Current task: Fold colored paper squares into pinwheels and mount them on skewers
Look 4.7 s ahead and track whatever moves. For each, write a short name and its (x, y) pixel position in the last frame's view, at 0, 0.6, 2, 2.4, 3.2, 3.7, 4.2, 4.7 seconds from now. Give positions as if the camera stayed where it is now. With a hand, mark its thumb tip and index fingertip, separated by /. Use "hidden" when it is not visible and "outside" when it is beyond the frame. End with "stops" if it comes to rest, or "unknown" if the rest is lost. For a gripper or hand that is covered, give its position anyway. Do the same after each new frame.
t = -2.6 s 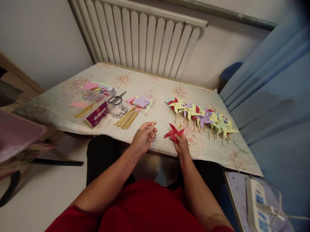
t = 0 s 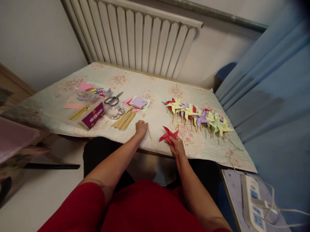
red paper pinwheel: (169, 135) (169, 135) (169, 135) (169, 135) (169, 135) (169, 135) (169, 135) (174, 129)
wooden skewer: (149, 131) (147, 132) (149, 137) (150, 138) (148, 139) stops
left hand: (148, 124)/(147, 122) (148, 132)/(147, 133) (154, 130)/(153, 130) (155, 131)/(154, 131) (154, 130)/(153, 131) (154, 130)/(154, 131) stops

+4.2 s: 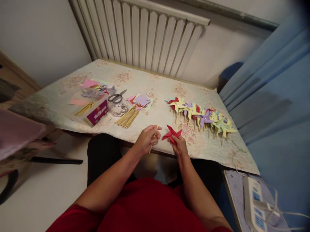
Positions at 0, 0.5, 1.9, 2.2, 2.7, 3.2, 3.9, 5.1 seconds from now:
red paper pinwheel: (172, 134) (178, 128) (161, 136) (160, 136) (160, 136) (161, 136) (163, 132) (171, 131)
wooden skewer: (154, 138) (153, 139) (162, 134) (161, 135) (161, 135) hidden hidden (162, 142)
left hand: (160, 129)/(160, 129) (160, 130)/(161, 129) (164, 137)/(161, 135) (162, 138)/(161, 135) (161, 138)/(161, 135) (162, 137)/(161, 136) (162, 136)/(160, 136) (163, 148)/(159, 148)
right hand: (172, 136)/(173, 134) (176, 131)/(177, 130) (168, 135)/(165, 136) (167, 135)/(165, 136) (167, 135)/(165, 136) (165, 136)/(165, 137) (163, 135)/(165, 132) (171, 133)/(172, 131)

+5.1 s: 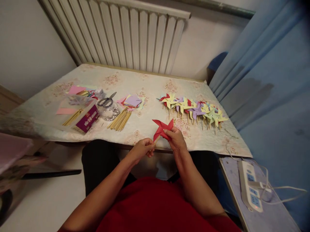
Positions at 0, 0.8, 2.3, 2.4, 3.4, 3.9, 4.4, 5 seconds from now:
red paper pinwheel: (163, 128) (156, 123) (152, 125) (152, 125) (151, 126) (151, 125) (150, 123) (153, 124)
left hand: (156, 146)/(153, 147) (155, 142)/(151, 143) (152, 136)/(147, 139) (152, 136)/(147, 139) (153, 137)/(149, 140) (153, 137)/(150, 140) (153, 136)/(149, 139) (156, 137)/(151, 140)
right hand: (163, 130)/(164, 128) (155, 139)/(154, 141) (151, 144)/(151, 144) (150, 144)/(151, 144) (150, 145)/(151, 144) (150, 144)/(151, 144) (151, 145)/(151, 144) (153, 144)/(154, 144)

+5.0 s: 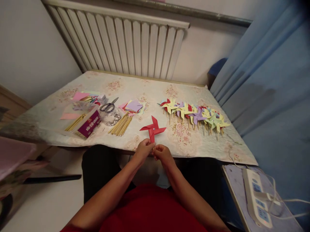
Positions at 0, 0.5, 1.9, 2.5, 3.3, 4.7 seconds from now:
left hand: (156, 143)/(151, 146) (158, 145)/(154, 147) (153, 149)/(151, 149) (153, 149)/(150, 149) (144, 140)/(142, 139) (143, 138)/(142, 139)

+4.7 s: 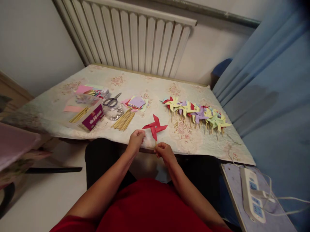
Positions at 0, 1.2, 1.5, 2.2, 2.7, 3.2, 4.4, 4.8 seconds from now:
red paper pinwheel: (155, 127) (174, 120) (188, 120) (222, 123) (227, 123) (226, 123) (225, 122) (224, 125)
wooden skewer: (156, 142) (172, 134) (185, 131) (219, 135) (224, 134) (223, 133) (221, 133) (219, 135)
left hand: (146, 133)/(145, 135) (153, 132)/(152, 134) (153, 132)/(152, 132) (153, 132)/(152, 132) (153, 132)/(152, 132) (153, 132)/(152, 132) (153, 132)/(152, 132) (152, 133)/(151, 136)
right hand: (155, 148)/(156, 149) (170, 139)/(171, 139) (183, 136)/(183, 137) (216, 139)/(213, 139) (224, 138)/(219, 138) (224, 137)/(220, 136) (223, 137)/(220, 136) (219, 141)/(218, 141)

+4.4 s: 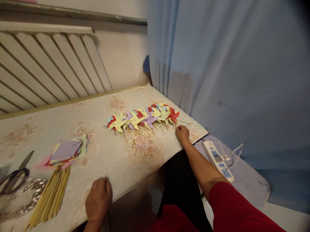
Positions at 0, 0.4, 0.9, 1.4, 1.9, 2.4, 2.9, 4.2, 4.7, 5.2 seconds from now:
purple paper square: (67, 150) (67, 150) (67, 150) (67, 150) (67, 150) (66, 153) (65, 152) (64, 161) (68, 172) (69, 174)
left hand: (107, 181)/(107, 180) (106, 185)/(109, 186) (102, 187)/(105, 188) (83, 185)/(86, 186) (81, 184)/(83, 185) (81, 184)/(82, 186) (82, 183)/(83, 185) (53, 182)/(65, 171) stops
right hand: (179, 129)/(177, 129) (179, 135)/(178, 134) (143, 157)/(146, 157) (106, 165)/(108, 166) (69, 162)/(64, 157) (69, 162)/(67, 155) (67, 158)/(69, 160) (61, 158)/(73, 156) (65, 171)/(76, 168) (67, 174)/(78, 171)

